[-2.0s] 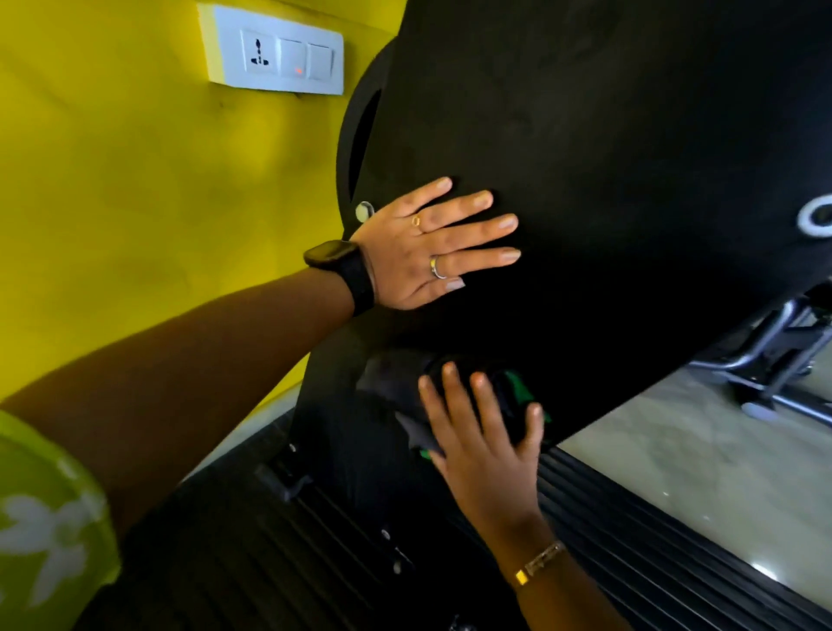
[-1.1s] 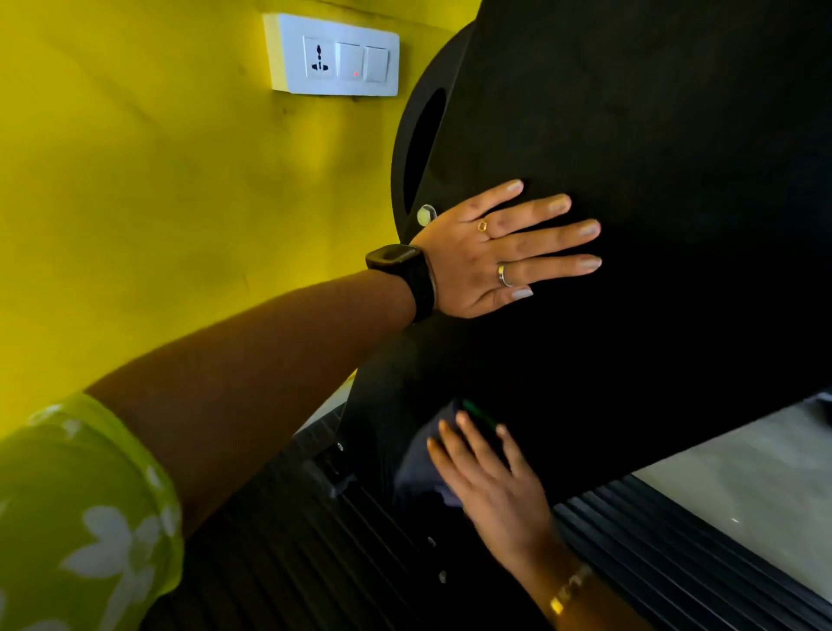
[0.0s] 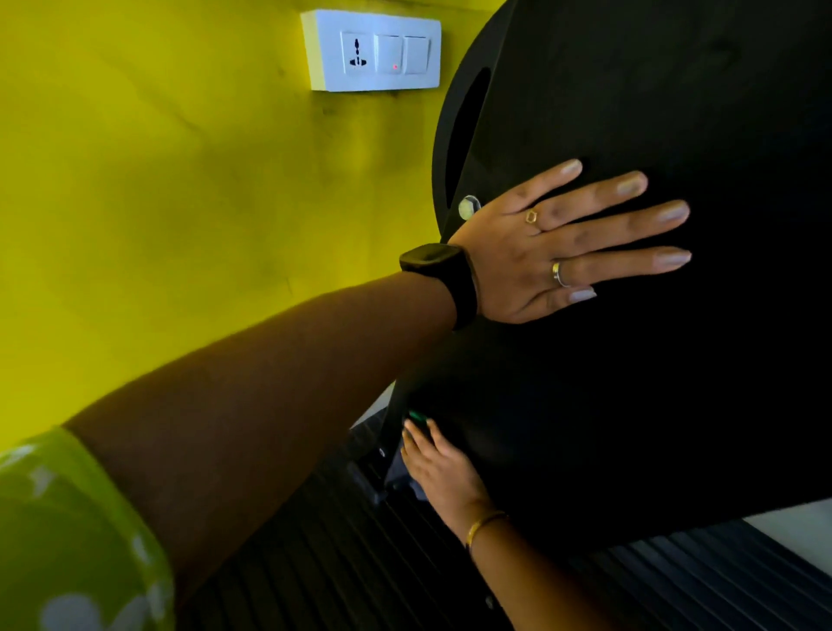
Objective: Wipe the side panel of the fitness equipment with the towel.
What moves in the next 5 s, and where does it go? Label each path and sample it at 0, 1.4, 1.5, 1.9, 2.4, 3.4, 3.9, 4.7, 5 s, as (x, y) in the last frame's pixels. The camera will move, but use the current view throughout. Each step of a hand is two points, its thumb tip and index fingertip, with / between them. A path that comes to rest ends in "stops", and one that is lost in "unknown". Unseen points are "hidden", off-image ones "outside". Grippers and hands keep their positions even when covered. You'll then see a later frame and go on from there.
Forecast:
dark grey towel with green patch: (411, 449) (667, 435) (654, 418) (526, 476) (505, 500) hidden hidden outside outside
left hand: (602, 269)/(651, 220) (594, 282)/(672, 230) (583, 278)/(653, 225) (582, 279)/(639, 216) (375, 266)/(389, 277) unknown
right hand: (411, 473)/(393, 434) (658, 465)/(684, 399) (632, 448)/(671, 382) (581, 489)/(539, 443) (557, 584)/(575, 433) unknown

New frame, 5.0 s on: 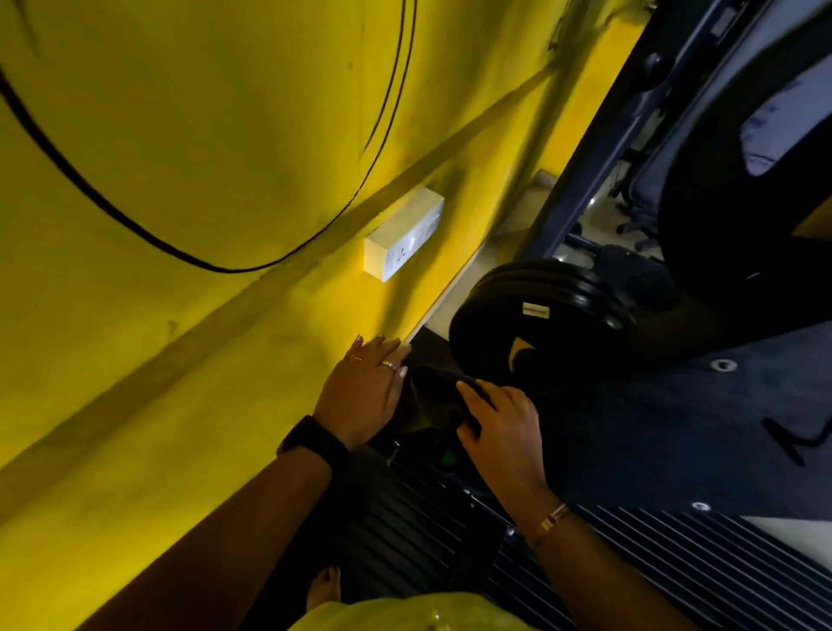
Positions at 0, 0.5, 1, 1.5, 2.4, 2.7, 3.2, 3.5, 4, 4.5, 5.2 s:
dark grey towel with green patch: (439, 410) (412, 397) (519, 335) (813, 325) outside hidden hidden hidden hidden hidden hidden
left hand: (400, 367)/(401, 357) (375, 364)/(384, 354) (475, 291)/(483, 284) (735, 245)/(756, 235) outside unknown
right hand: (465, 434)/(467, 389) (437, 419)/(441, 375) (530, 348)/(546, 316) outside unknown

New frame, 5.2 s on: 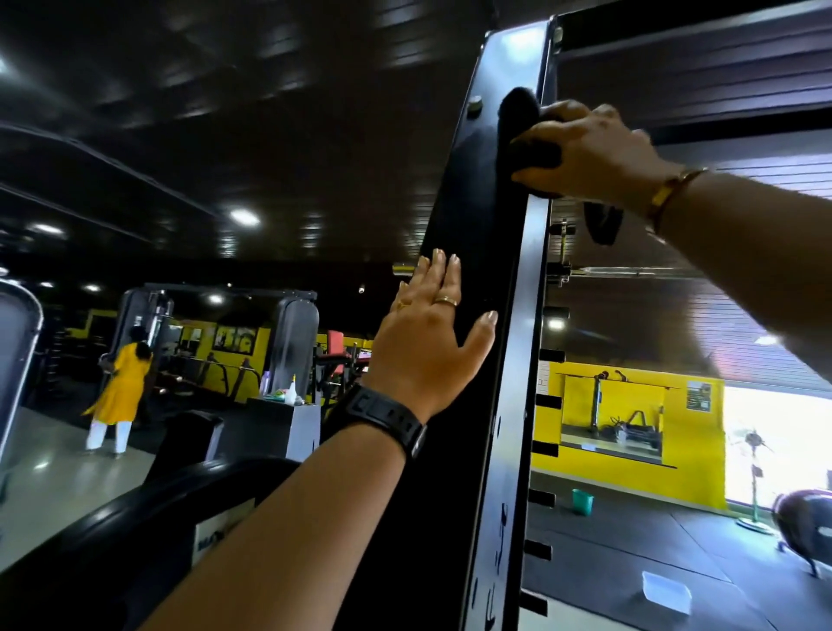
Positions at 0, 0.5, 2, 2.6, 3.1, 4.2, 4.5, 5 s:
dark grey towel with green patch: (536, 150) (453, 203) (471, 222) (469, 256) (463, 302) (463, 345) (468, 333) (440, 386)
left hand: (488, 311)/(455, 248) (485, 309)/(454, 252) (475, 486)/(431, 397) (476, 490)/(432, 401) (470, 528)/(426, 427) (462, 564)/(414, 456) (456, 565)/(411, 460) (442, 580)/(404, 480)
right hand: (518, 177)/(520, 137) (442, 237)/(430, 204) (460, 256)/(460, 220) (461, 299)/(450, 255) (455, 347)/(447, 307) (387, 389)/(403, 339) (437, 386)/(440, 335) (413, 449)/(408, 391)

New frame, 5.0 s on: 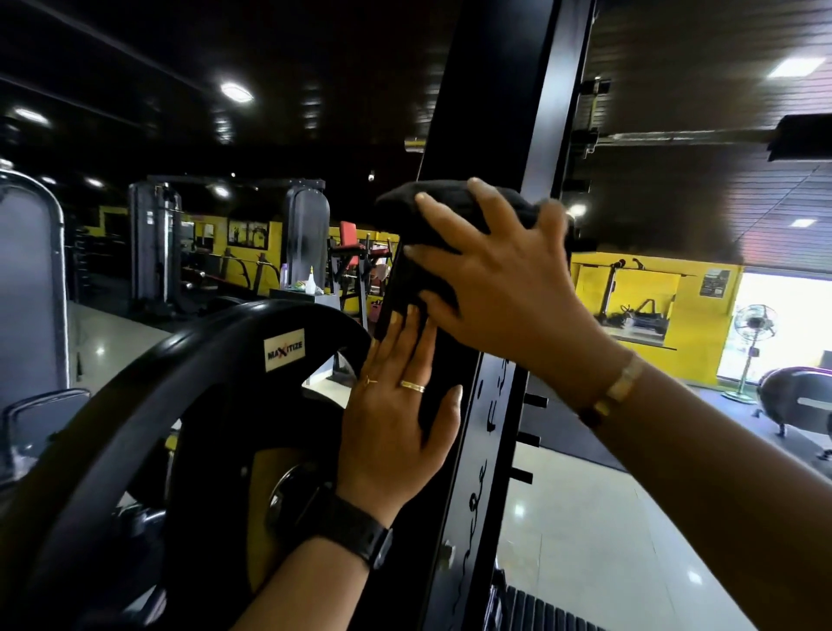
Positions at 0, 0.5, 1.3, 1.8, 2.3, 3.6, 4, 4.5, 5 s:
dark grey towel with green patch: (455, 234) (459, 210) (459, 255) (459, 243) (478, 239) (472, 316) (426, 432) (424, 411) (427, 419)
left hand: (455, 378)/(425, 311) (445, 378)/(424, 316) (454, 406)/(414, 341) (453, 439)/(415, 365) (440, 485)/(406, 401) (430, 567)/(384, 474) outside/(361, 537) stops
right hand: (432, 286)/(426, 242) (399, 252)/(418, 215) (421, 301)/(416, 271) (404, 285)/(408, 243) (417, 292)/(435, 229) (410, 358)/(426, 316) (384, 487)/(387, 429) (370, 453)/(385, 405) (383, 463)/(398, 418)

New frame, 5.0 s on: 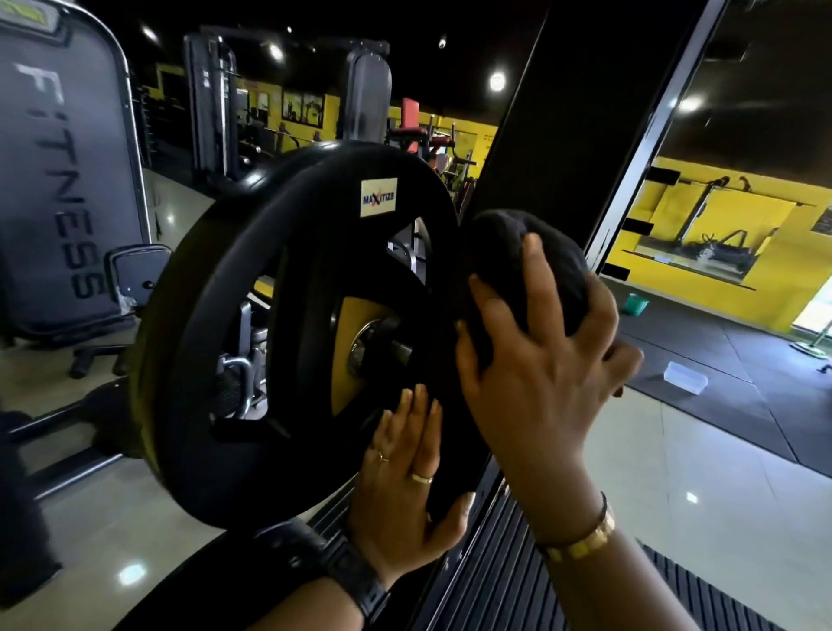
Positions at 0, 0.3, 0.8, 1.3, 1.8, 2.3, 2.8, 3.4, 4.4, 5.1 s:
dark grey towel with green patch: (523, 286) (502, 327) (511, 295) (520, 296) (501, 370) (448, 445) (443, 439) (429, 472) (421, 541) (375, 588)
left hand: (471, 471)/(438, 387) (471, 477)/(437, 391) (471, 476)/(438, 392) (465, 472)/(431, 396) (425, 581)/(395, 499) (419, 585)/(392, 507) (418, 590)/(384, 511) outside/(364, 563) outside/(231, 592) outside/(207, 618)
right hand: (470, 322)/(491, 283) (453, 375)/(458, 318) (447, 335)/(459, 281) (462, 339)/(473, 292) (459, 418)/(460, 363) (408, 491)/(399, 450) (394, 485)/(389, 440) (379, 516)/(376, 473) (414, 610)/(353, 554) outside/(323, 597)

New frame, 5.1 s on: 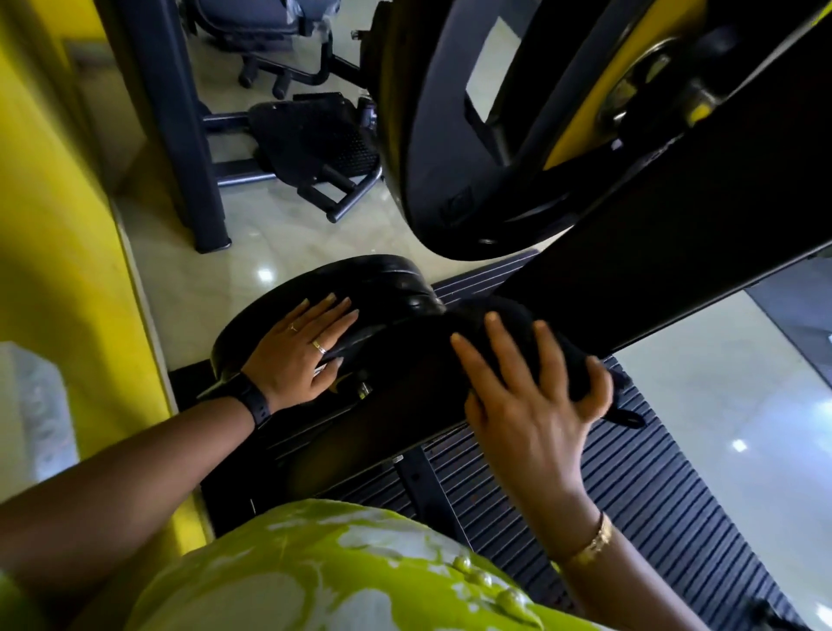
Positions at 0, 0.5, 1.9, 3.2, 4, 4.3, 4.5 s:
dark grey towel with green patch: (517, 349) (436, 404) (397, 392) (433, 373) (356, 425) (371, 415) (341, 421)
right hand: (484, 380)/(471, 332) (412, 458)/(395, 416) (379, 444)/(368, 423) (429, 419)/(414, 380) (359, 463)/(333, 435) (378, 461)/(352, 428) (347, 459)/(321, 427)

